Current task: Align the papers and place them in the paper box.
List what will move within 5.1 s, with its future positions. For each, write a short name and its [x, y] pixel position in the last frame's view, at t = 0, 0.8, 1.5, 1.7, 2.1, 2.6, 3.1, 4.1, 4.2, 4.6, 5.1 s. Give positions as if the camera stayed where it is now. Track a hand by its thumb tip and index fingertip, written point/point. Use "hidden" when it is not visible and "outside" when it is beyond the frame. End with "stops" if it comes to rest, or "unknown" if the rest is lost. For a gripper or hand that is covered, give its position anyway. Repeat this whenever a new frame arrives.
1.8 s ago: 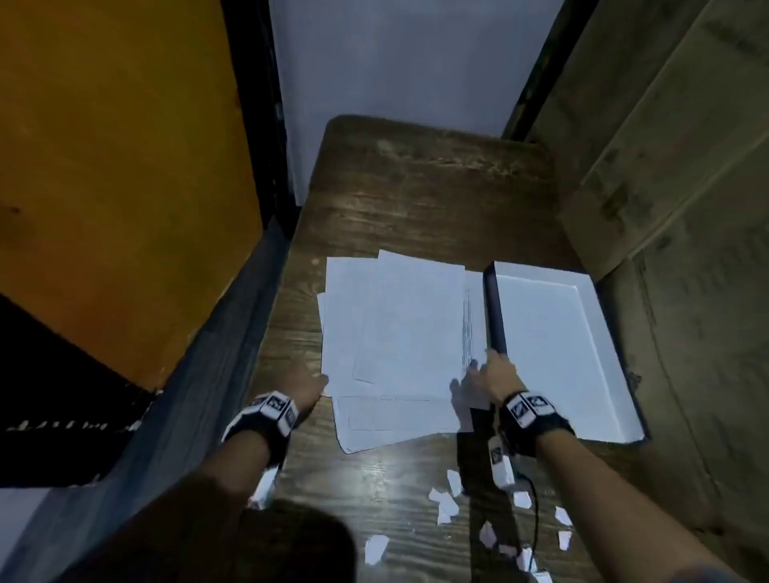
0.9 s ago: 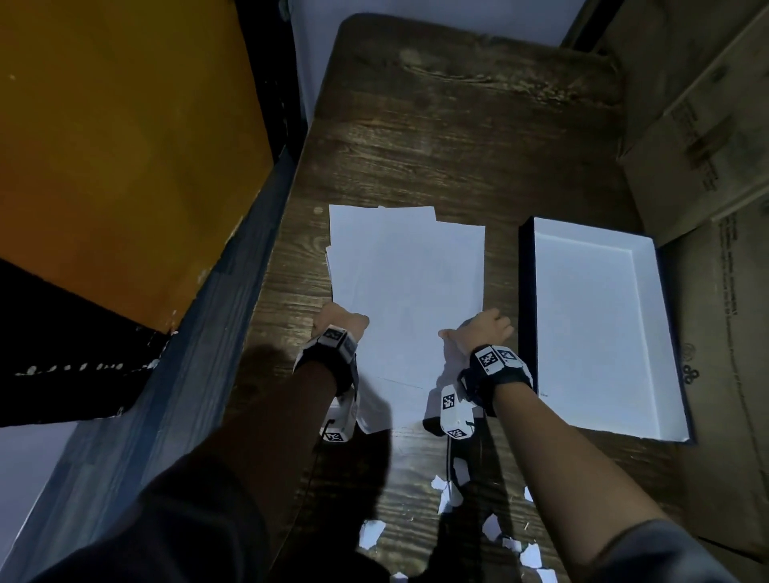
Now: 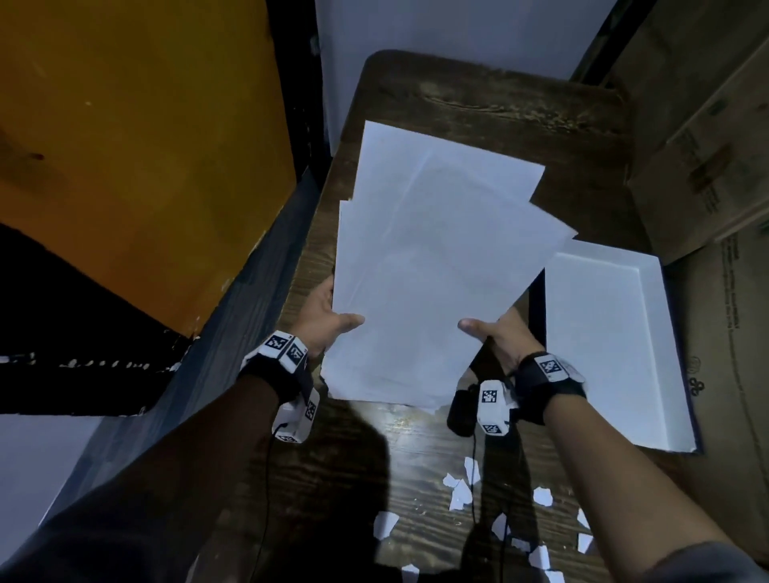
stack of white paper sheets: [427, 267] [362, 363] [346, 358] [351, 358] [363, 350] [351, 394] [353, 386] [367, 373] [365, 365] [350, 378] [352, 379]
left hand: [362, 321]/[358, 284] [288, 360]/[261, 316] [295, 349]/[315, 291] [256, 343]/[262, 304] [242, 356]/[237, 342] [255, 405]/[246, 381] [244, 399]/[242, 365] [308, 380]/[283, 343] [294, 363]/[288, 361] [275, 369]/[272, 341] [284, 384]/[281, 360]
right hand: [454, 322]/[465, 298] [440, 370]/[440, 348] [406, 332]/[379, 328] [479, 348]/[480, 304] [454, 375]/[467, 342] [463, 410]/[453, 388] [452, 409]/[455, 390] [430, 378]/[434, 370] [427, 375]/[429, 357] [418, 378]/[413, 360] [414, 394]/[413, 373]

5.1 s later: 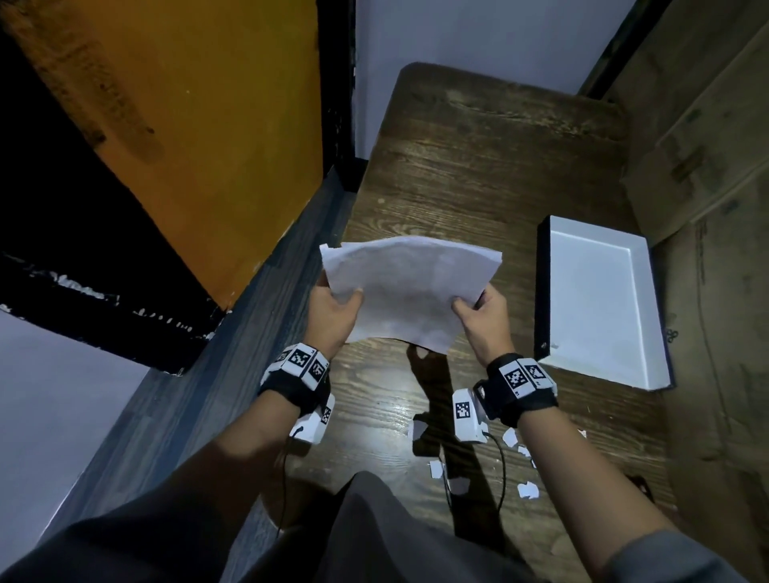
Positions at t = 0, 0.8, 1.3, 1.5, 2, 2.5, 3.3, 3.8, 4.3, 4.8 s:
stack of white paper sheets: [408, 288] [418, 273] [421, 287] [420, 289] [425, 295] [418, 298] [404, 306] [412, 313] [415, 295] [418, 296]
black stapler: [640, 487] [640, 487] [640, 485] [639, 485] [616, 415] [531, 232] [486, 223] [483, 217] [574, 305] [649, 461]
left hand: [360, 288]/[356, 273] [390, 260]/[381, 228] [409, 265]/[405, 242] [409, 268]/[400, 247] [403, 276]/[403, 246] [399, 284]/[397, 243] [388, 280]/[399, 248] [404, 293]/[419, 255] [394, 276]/[396, 242] [399, 275]/[397, 243]
right hand: [453, 303]/[454, 285] [468, 293]/[467, 272] [571, 409]/[581, 400] [620, 498]/[652, 488] [587, 403]/[606, 396] [483, 207]/[503, 206] [464, 198]/[480, 204] [469, 192]/[467, 207] [538, 297]/[562, 285] [638, 472]/[650, 465]

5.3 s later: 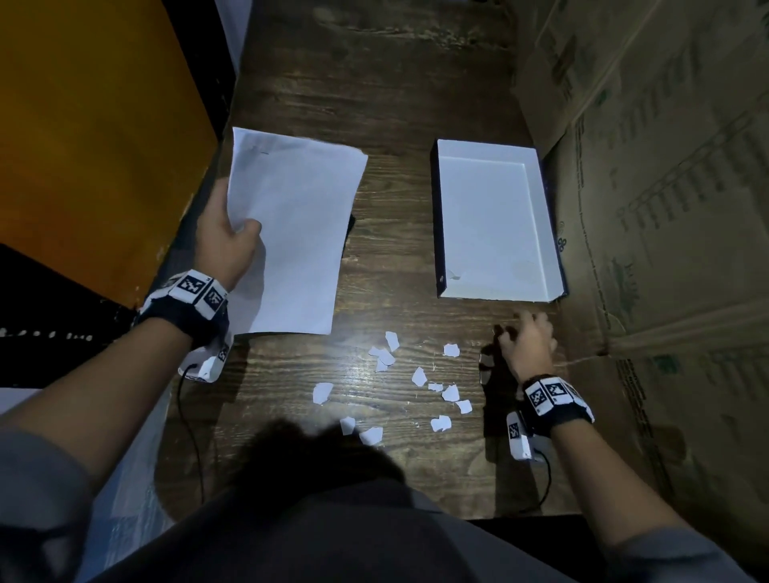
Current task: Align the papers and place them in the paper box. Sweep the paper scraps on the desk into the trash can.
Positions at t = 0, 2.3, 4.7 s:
stack of white paper sheets: [292, 234] hidden [481, 218]

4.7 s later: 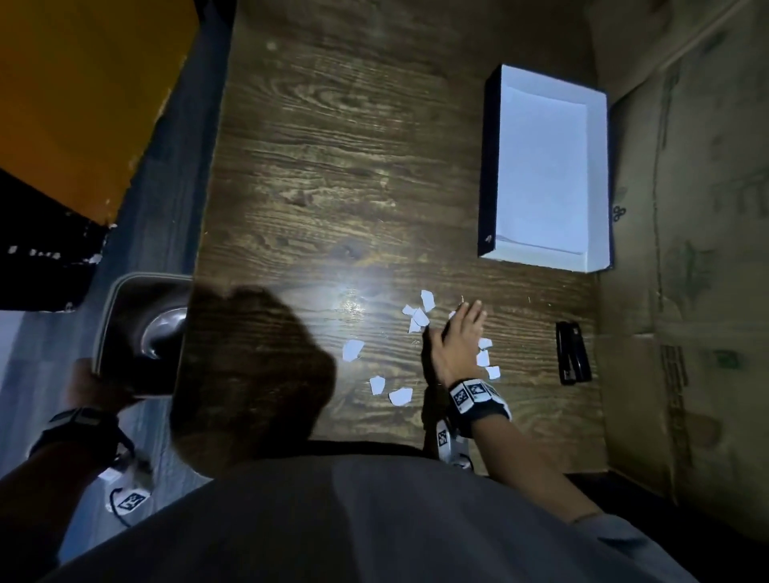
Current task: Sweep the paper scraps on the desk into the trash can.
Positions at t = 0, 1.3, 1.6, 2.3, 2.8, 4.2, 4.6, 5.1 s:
white paper scraps: [418, 349] hidden [422, 340] [418, 327] [414, 326] [386, 321] [385, 317] [373, 320]

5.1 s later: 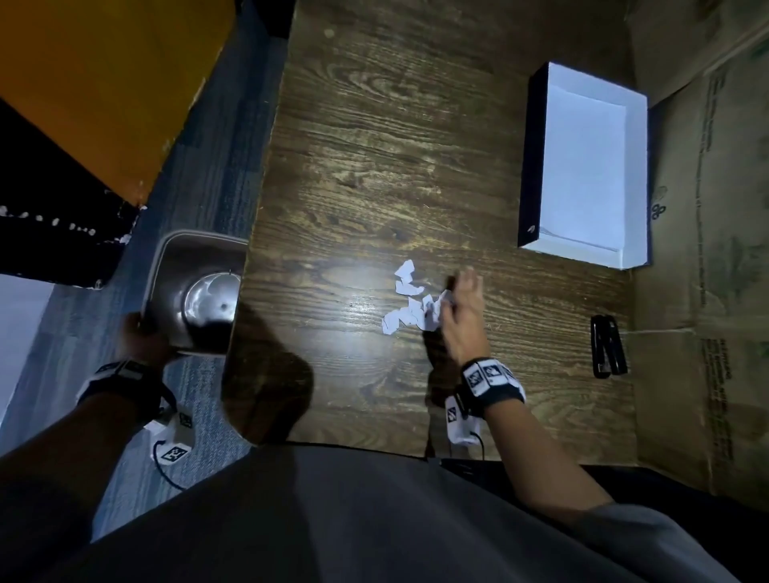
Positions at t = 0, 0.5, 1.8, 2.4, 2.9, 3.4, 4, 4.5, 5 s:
white paper scraps: [413, 303] [399, 305] [399, 305] [353, 289] [352, 284] [358, 274] [350, 279] [344, 278] [342, 278]
left hand: [192, 327]/[173, 316] [178, 333]/[156, 323] [173, 339]/[156, 327] [172, 338]/[156, 319] [165, 344]/[149, 332] [160, 337]/[147, 330] [166, 336]/[151, 324] [172, 342]/[155, 328] [167, 339]/[155, 321]
right hand: [443, 300]/[462, 271] [443, 321]/[467, 297] [396, 322]/[423, 295] [336, 327]/[361, 296] [330, 373]/[323, 391] [411, 270]/[401, 261] [362, 290]/[380, 258] [302, 340]/[326, 304] [291, 356]/[308, 313]

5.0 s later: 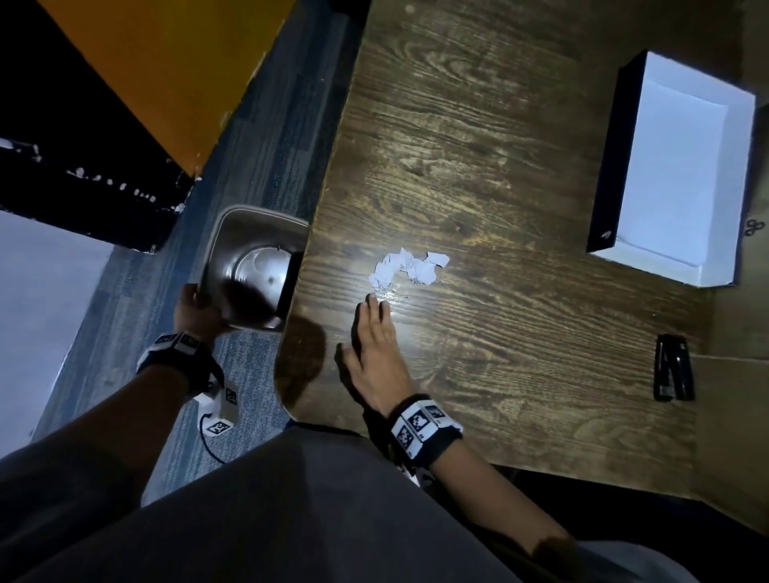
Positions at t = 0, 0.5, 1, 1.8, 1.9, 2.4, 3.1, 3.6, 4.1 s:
small metal trash can: [254, 268] [250, 273] [250, 280] [258, 273] [258, 272] [257, 287] [253, 286] [256, 286] [262, 258]
white paper scraps: [405, 269] [390, 269] [342, 280] [207, 278] stops
left hand: [226, 311]/[215, 292] [207, 311]/[204, 296] [209, 326]/[200, 300] [224, 321]/[218, 301] [225, 323]/[220, 302] [223, 333]/[218, 308] [227, 337]/[218, 318] [224, 324]/[216, 307] [221, 301]/[218, 279]
right hand: [348, 342]/[366, 301] [395, 274]/[428, 251] [382, 286]/[420, 263] [215, 278]/[235, 289] [227, 276]/[234, 283] [366, 285]/[375, 266] [233, 325]/[243, 288] [329, 288]/[325, 273] [444, 250]/[481, 237]

